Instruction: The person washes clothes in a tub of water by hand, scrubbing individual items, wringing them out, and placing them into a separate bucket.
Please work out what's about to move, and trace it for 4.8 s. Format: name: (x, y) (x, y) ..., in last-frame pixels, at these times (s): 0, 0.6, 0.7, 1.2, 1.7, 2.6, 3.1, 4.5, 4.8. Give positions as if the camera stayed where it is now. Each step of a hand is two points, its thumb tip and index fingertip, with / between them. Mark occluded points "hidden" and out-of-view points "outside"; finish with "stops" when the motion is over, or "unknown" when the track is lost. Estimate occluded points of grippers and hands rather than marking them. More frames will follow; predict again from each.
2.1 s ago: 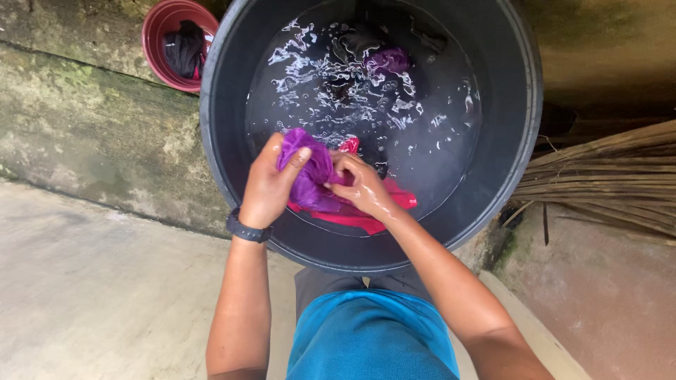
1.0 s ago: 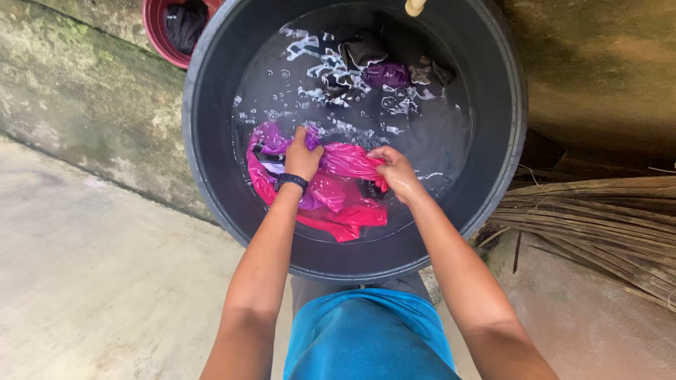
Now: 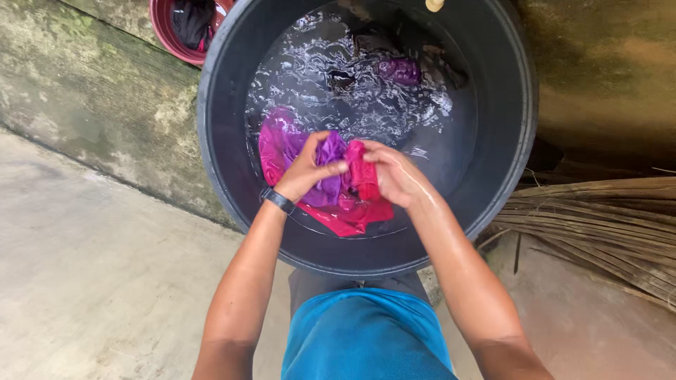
pink and purple shirt: (327, 182) (321, 183) (321, 182) (328, 181) (294, 181) (321, 185) (317, 186) (337, 180) (358, 192)
left hand: (341, 160)/(334, 143) (278, 133)/(268, 131) (289, 131)/(278, 129) (329, 150)/(314, 127) (368, 142)/(357, 146) (322, 128)/(312, 135) (346, 125)/(338, 125) (386, 224)/(381, 197) (391, 226)/(389, 216)
right hand: (365, 155)/(352, 143) (382, 169)/(386, 173) (382, 168)/(381, 162) (386, 159)/(380, 143) (346, 141)/(341, 146) (352, 132)/(343, 135) (340, 116)/(332, 114) (453, 229)/(448, 221) (492, 242)/(492, 234)

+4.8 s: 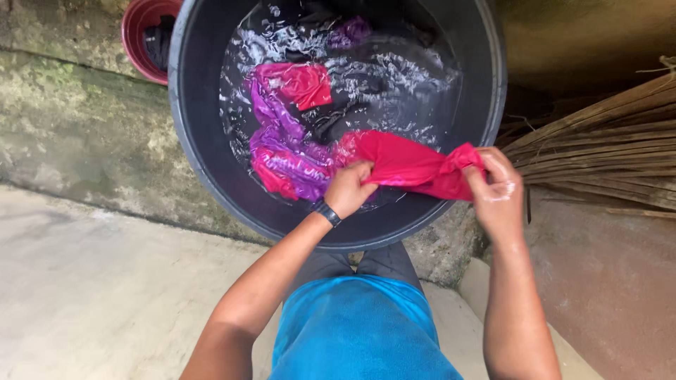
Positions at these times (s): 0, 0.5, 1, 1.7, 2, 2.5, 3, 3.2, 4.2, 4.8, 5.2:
pink and purple shirt: (327, 156) (311, 156) (357, 150) (359, 124) (350, 154) (361, 163) (366, 162) (364, 154) (311, 120) (328, 150) (332, 110)
left hand: (375, 187)/(370, 177) (387, 175)/(391, 140) (355, 130)/(332, 113) (306, 60)/(284, 57) (386, 121)/(357, 99) (300, 186)/(323, 178) (369, 156)/(366, 137) (322, 143)/(327, 132) (79, 112)/(75, 113) (200, 182)/(218, 165) (251, 106)/(258, 91)
right hand: (466, 168)/(465, 160) (385, 189)/(390, 161) (447, 172)/(452, 154) (493, 110)/(495, 115) (403, 138)/(418, 102) (470, 194)/(453, 208) (469, 246)/(474, 244) (509, 206)/(502, 207) (551, 51)/(554, 34) (494, 177)/(481, 148) (438, 53)/(431, 47)

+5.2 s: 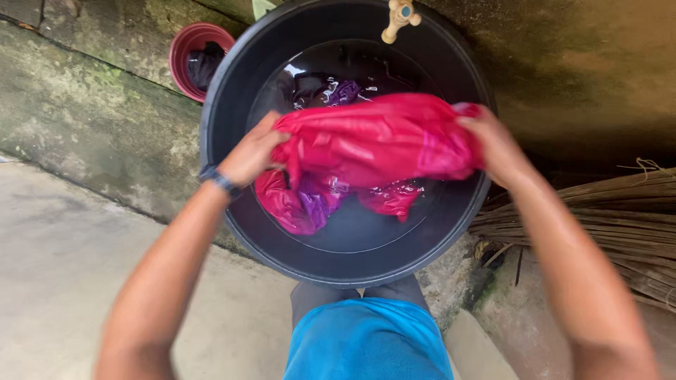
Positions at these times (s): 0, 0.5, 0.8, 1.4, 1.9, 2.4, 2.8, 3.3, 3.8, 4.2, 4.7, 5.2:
pink and purple shirt: (359, 153) (358, 173) (343, 178) (363, 172) (366, 181) (373, 168) (333, 160) (336, 182) (352, 171) (350, 187) (372, 178) (372, 169)
left hand: (287, 138)/(295, 124) (349, 141)/(354, 124) (378, 143)/(383, 139) (367, 121)/(360, 125) (376, 136)/(378, 130) (386, 158)/(368, 105) (315, 129)/(323, 119) (414, 202)/(406, 180) (347, 136)/(335, 112) (356, 155)/(356, 142) (454, 209)/(451, 192) (356, 133)/(345, 133)
right hand: (464, 120)/(458, 113) (394, 138)/(393, 124) (390, 132)/(380, 117) (391, 134)/(382, 134) (401, 117)/(383, 127) (381, 131)/(367, 135) (367, 149)/(367, 150) (385, 138)/(359, 150) (392, 149)/(392, 141) (383, 145)/(391, 131) (398, 128)/(383, 127) (413, 135)/(407, 128)

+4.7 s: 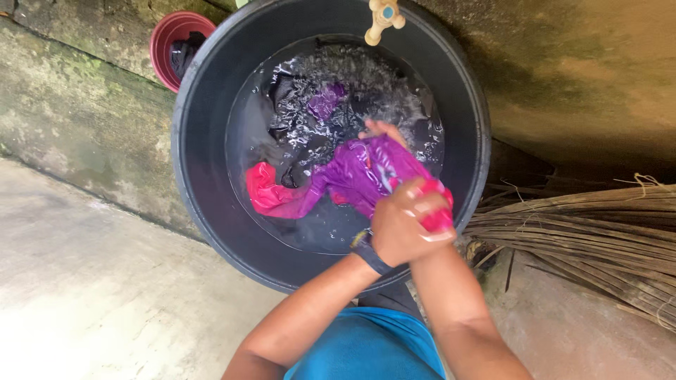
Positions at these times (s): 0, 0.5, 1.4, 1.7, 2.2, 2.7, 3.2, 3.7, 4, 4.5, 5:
pink and purple shirt: (359, 179) (361, 169) (350, 174) (323, 195) (419, 162) (316, 169) (338, 165) (321, 170) (343, 187) (343, 169) (350, 165)
left hand: (438, 217)/(435, 199) (345, 132)/(333, 131) (347, 134)/(344, 124) (394, 202)/(402, 188) (305, 355)/(300, 328) (281, 143)/(278, 128) (306, 195)/(294, 164) (351, 190)/(350, 178) (330, 190)/(334, 179) (357, 118)/(364, 106) (351, 112)/(360, 87)
right hand: (389, 127)/(374, 125) (403, 135)/(398, 128) (374, 177)/(382, 162) (339, 179)/(352, 149) (343, 167)/(351, 150) (338, 156)/(368, 128) (371, 201)/(376, 178) (389, 194)/(397, 181) (421, 174)/(415, 173) (399, 149)/(406, 117) (405, 141)/(413, 112)

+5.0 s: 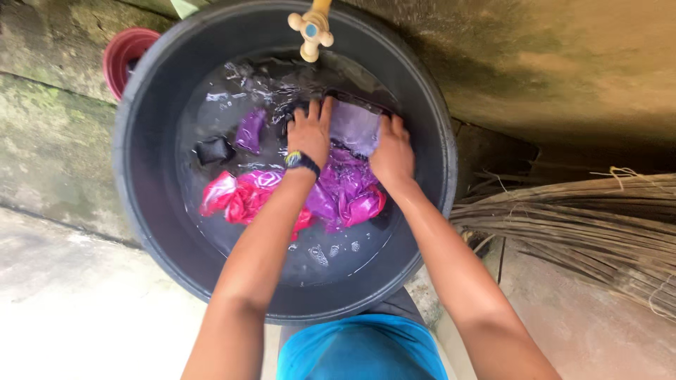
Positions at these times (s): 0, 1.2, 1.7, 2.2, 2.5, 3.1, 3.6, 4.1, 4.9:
pink and purple shirt: (327, 179) (365, 125) (397, 102) (328, 84) (390, 87) (408, 133) (340, 180) (355, 205) (354, 194)
left hand: (321, 127)/(327, 100) (432, 245)/(423, 210) (448, 291)/(431, 276) (207, 191)/(192, 161) (321, 219)/(285, 148) (399, 218)/(432, 179) (306, 267)/(265, 254) (329, 260)/(346, 269) (344, 250)/(312, 229)
right hand: (379, 149)/(383, 118) (440, 315)/(485, 280) (342, 178)/(360, 145) (349, 162)/(379, 105) (355, 228)/(404, 150) (456, 193)/(430, 174) (361, 188)/(337, 178) (344, 219)/(308, 208) (324, 222)/(320, 201)

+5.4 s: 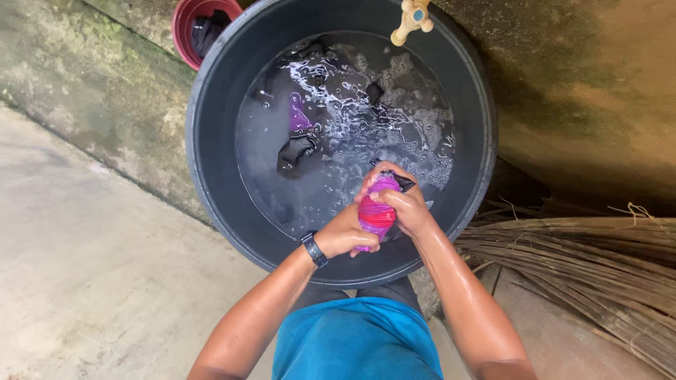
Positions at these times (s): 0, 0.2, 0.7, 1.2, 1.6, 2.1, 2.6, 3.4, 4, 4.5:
pink and purple shirt: (378, 207) (382, 198) (248, 129) (212, 27) (220, 21) stops
black and purple garment: (299, 127) (299, 127) (299, 127) (299, 127) (299, 127) (299, 127) (300, 141) (318, 184) (310, 186) (321, 178)
left hand: (377, 245)/(379, 237) (369, 221)/(354, 189) (153, 114)/(111, 66) (144, 15)/(100, 2) (137, 52)/(139, 45) (189, 109)/(198, 95) (283, 145)/(284, 113) (305, 167)/(307, 162) (281, 161)/(285, 152) (326, 204)/(320, 198)
right hand: (375, 196)/(373, 183) (375, 164)/(378, 154) (153, 56)/(163, 29) (145, 16)/(175, 11) (137, 45)/(145, 31) (221, 110)/(229, 102) (296, 186)/(314, 168) (324, 203)/(335, 190) (345, 219)/(348, 211) (327, 200)/(327, 200)

